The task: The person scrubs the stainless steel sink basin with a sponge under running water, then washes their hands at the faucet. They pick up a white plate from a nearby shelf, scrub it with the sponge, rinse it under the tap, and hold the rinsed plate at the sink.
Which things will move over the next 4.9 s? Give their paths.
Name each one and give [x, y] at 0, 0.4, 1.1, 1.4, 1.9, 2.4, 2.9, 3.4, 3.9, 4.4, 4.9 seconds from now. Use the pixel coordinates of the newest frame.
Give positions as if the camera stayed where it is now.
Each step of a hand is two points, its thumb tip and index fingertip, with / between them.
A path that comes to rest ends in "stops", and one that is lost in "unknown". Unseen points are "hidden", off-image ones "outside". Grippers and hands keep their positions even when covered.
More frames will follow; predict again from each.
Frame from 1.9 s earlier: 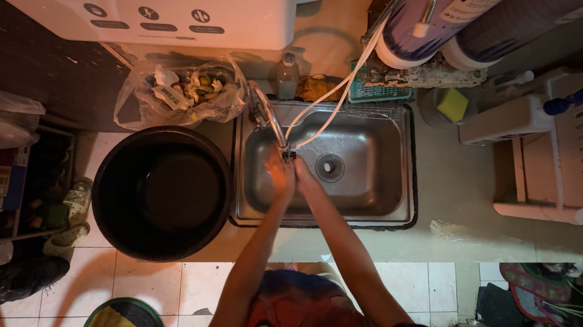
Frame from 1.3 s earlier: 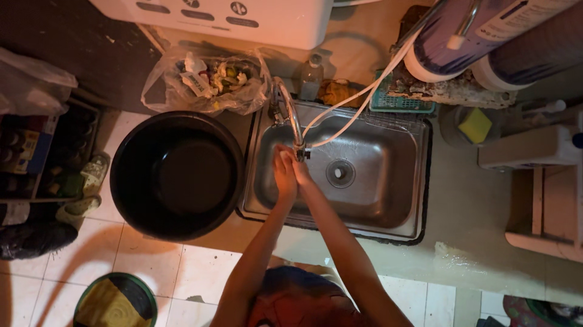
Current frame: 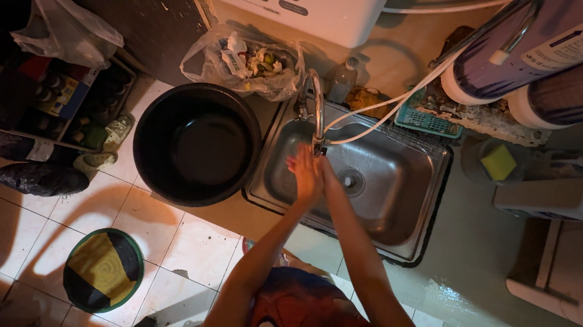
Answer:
white soap bar: hidden [316, 163] [325, 162] [339, 164] [366, 167] [402, 172] [464, 177] [466, 135] [468, 108] [474, 112] [474, 112]
left hand: [316, 160]/[308, 148] [302, 162]/[302, 157] [318, 145]/[323, 149] [326, 166]/[323, 154] [319, 153]/[317, 151] [346, 188]/[354, 184] [384, 181]/[386, 169] [398, 169]/[399, 150] [382, 165]/[386, 158] [371, 167]/[374, 165] [360, 158]/[371, 162]
right hand: [311, 151]/[302, 153] [314, 141]/[315, 147] [326, 152]/[324, 146] [325, 142]/[315, 144] [325, 158]/[316, 155] [371, 163]/[373, 157] [394, 170]/[388, 166] [398, 159]/[385, 151] [438, 115]/[445, 115] [438, 147]/[460, 143] [435, 143]/[452, 138]

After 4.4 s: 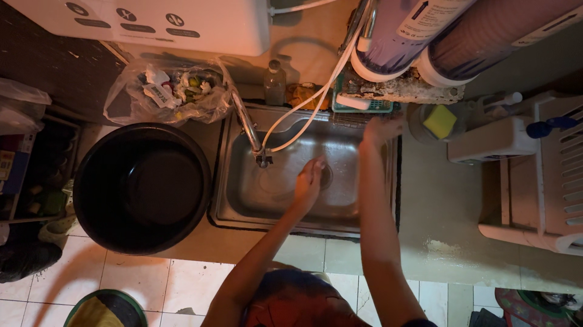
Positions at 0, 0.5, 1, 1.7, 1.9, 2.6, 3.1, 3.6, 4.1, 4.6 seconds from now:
left hand: [317, 163]/[322, 158] [308, 156]/[321, 155] [305, 150]/[318, 150] [310, 148]/[323, 148] [326, 161]/[333, 155] [306, 154]/[334, 146] [337, 162]/[331, 166] [321, 162]/[335, 157] [312, 147]/[316, 143] [310, 159]/[334, 151]
right hand: [376, 121]/[395, 111] [373, 118]/[387, 109] [366, 119]/[381, 110] [359, 139]/[350, 144] [328, 159]/[330, 147] [307, 186]/[327, 172] [316, 177]/[319, 158] [325, 167]/[324, 166] [302, 187]/[311, 163] [299, 177]/[321, 158]

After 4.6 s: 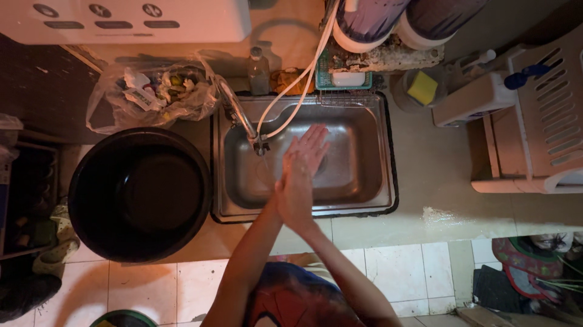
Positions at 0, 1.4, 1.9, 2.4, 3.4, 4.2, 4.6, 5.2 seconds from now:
left hand: [299, 143]/[321, 131] [306, 139]/[306, 141] [318, 166]/[319, 144] [321, 182]/[302, 166] [275, 178]/[272, 169] [269, 134]/[282, 132] [271, 158]/[263, 147] [277, 141]/[281, 138]
right hand: [292, 161]/[310, 139] [284, 177]/[288, 156] [301, 160]/[309, 148] [295, 151]/[298, 147] [254, 157]/[253, 148] [255, 164]/[258, 162] [250, 153]/[252, 150] [267, 166]/[266, 152]

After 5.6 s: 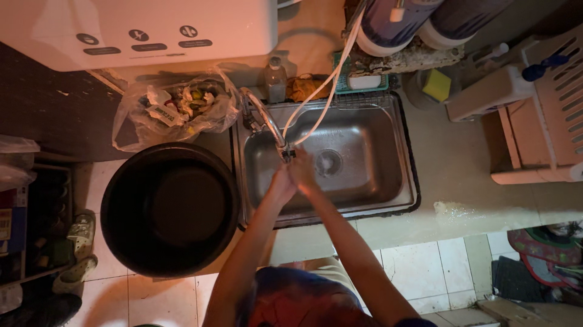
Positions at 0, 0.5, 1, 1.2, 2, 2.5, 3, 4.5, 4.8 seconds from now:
left hand: [287, 159]/[297, 157] [270, 138]/[271, 136] [261, 135]/[261, 131] [264, 134]/[264, 130] [341, 250]/[341, 239] outside outside outside outside
right hand: [288, 158]/[289, 149] [278, 153]/[280, 158] [280, 151]/[279, 155] [282, 156]/[281, 157] [363, 259]/[369, 251] outside outside unknown

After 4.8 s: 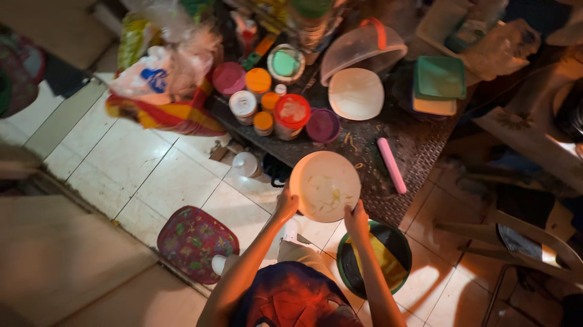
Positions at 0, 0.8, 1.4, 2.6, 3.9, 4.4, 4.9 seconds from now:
round white plate: [325, 186] outside hidden hidden hidden hidden hidden
left hand: [294, 192]/[293, 181] outside unknown
right hand: [347, 205]/[352, 202] [149, 140]/[157, 123] unknown

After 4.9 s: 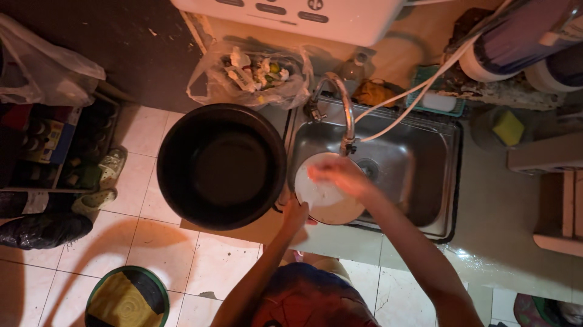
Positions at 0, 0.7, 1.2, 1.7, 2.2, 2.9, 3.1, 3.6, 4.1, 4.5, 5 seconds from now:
round white plate: [331, 188] [328, 197] [336, 185] [352, 171] [344, 176] [333, 167] [331, 167] [343, 160] [342, 156] [335, 161] [334, 167]
left hand: [304, 205]/[304, 196] [300, 211]/[297, 202] [308, 197]/[304, 185] [324, 175]/[318, 165] [315, 182]/[310, 170] [307, 177]/[304, 170] [305, 178]/[302, 170] [320, 166]/[311, 149] [319, 162]/[312, 145] [317, 169]/[310, 150] [311, 175]/[304, 156]
right hand: [316, 173]/[311, 168] [273, 68]/[272, 68] [355, 184]/[350, 177] [356, 187]/[352, 182] [350, 211]/[342, 209] [395, 170]/[390, 165] [398, 163]/[393, 159] [396, 173]/[394, 172] [347, 179]/[341, 178] [338, 179]/[334, 176] [357, 173]/[354, 176]

